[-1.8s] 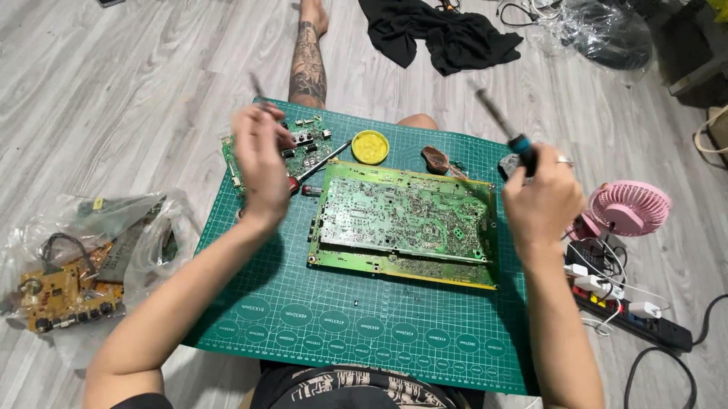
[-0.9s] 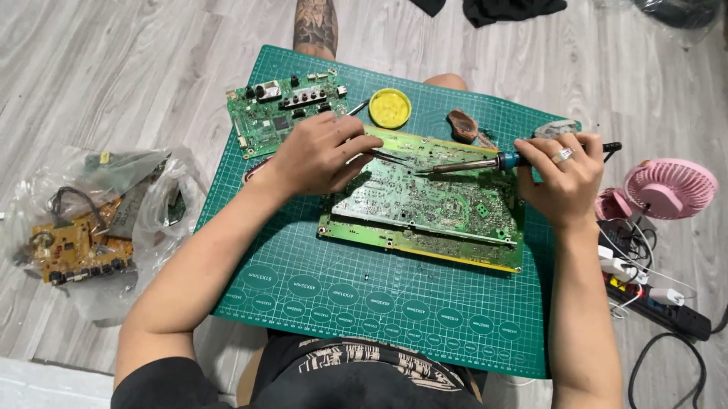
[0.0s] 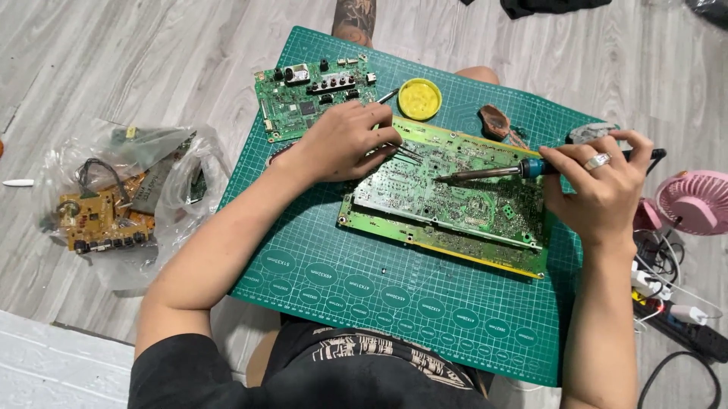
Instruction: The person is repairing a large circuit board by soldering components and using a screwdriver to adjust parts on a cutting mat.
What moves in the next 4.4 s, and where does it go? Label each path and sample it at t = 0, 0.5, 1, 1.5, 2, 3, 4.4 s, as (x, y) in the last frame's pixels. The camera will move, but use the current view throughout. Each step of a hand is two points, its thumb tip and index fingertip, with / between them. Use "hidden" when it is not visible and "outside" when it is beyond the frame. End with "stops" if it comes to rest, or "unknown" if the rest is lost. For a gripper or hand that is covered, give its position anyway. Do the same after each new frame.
left hand: (391, 146)/(391, 139) (394, 148)/(394, 141) (399, 150)/(392, 146) (407, 143)/(395, 145) (398, 146)/(392, 140) (400, 148)/(394, 144) (399, 142)/(394, 137)
right hand: (556, 162)/(543, 150) (558, 159)/(544, 149) (567, 165)/(550, 155) (561, 159)/(550, 151) (558, 155)/(544, 152) (563, 155)/(547, 148) (550, 175)/(538, 157)

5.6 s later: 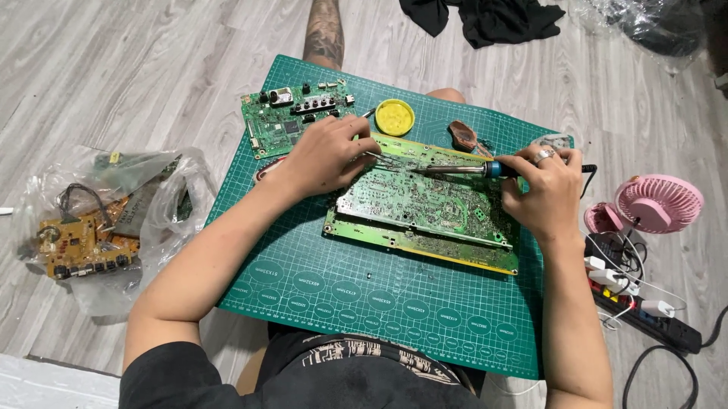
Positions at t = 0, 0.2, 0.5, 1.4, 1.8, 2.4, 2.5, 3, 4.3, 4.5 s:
soldering iron with teal and black handle: (491, 169) (489, 169) (484, 164) (469, 172) stops
left hand: (376, 155)/(372, 152) (374, 152)/(371, 149) (369, 150)/(368, 147) (362, 154)/(356, 152) stops
right hand: (513, 178)/(499, 161) (510, 176)/(496, 160) (507, 168)/(492, 155) (494, 174)/(479, 165) (496, 173)/(482, 164) (499, 171)/(484, 162) (498, 172)/(483, 163) (499, 173)/(483, 164) (497, 179)/(484, 167) (497, 180)/(484, 167)

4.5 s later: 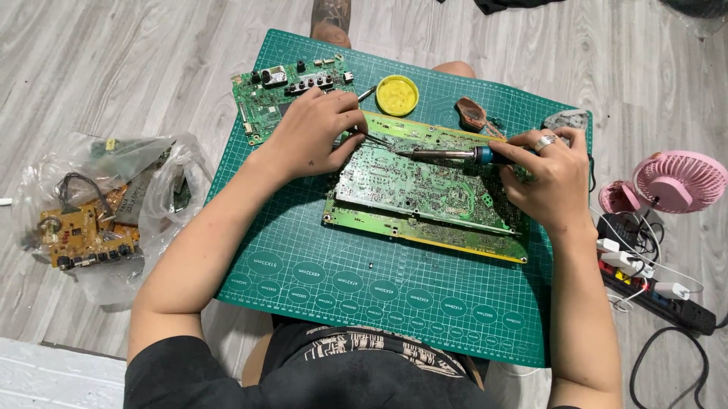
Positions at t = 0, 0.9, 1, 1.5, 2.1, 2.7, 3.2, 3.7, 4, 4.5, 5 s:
soldering iron with teal and black handle: (482, 155) (484, 154) (485, 154) (532, 125) (532, 124) (529, 127) (526, 128) (523, 130) (523, 131) stops
right hand: (507, 161)/(493, 148) (506, 164)/(496, 149) (510, 163)/(499, 148) (545, 146)/(547, 125) (544, 145)/(548, 123) (543, 147)/(546, 125) (541, 147)/(545, 123) (539, 150)/(539, 125) (541, 151)/(540, 126) (539, 149)/(539, 125) (538, 153)/(534, 128)

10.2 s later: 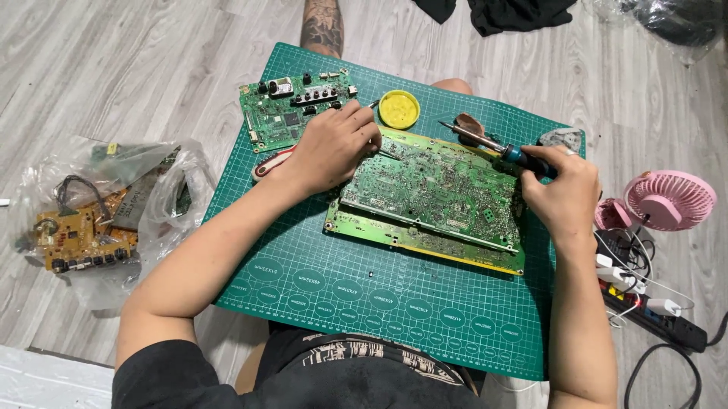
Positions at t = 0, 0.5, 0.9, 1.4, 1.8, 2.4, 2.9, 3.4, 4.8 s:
soldering iron with teal and black handle: (512, 155) (515, 140) (512, 139) (509, 140) (511, 137) (511, 139) (510, 141) (504, 140) (504, 141)
right hand: (531, 173)/(527, 147) (527, 156)/(526, 133) (522, 155)/(522, 134) (518, 157)/(518, 134) (518, 153)/(519, 132) (518, 153)/(518, 133) (519, 155)/(517, 135) stops

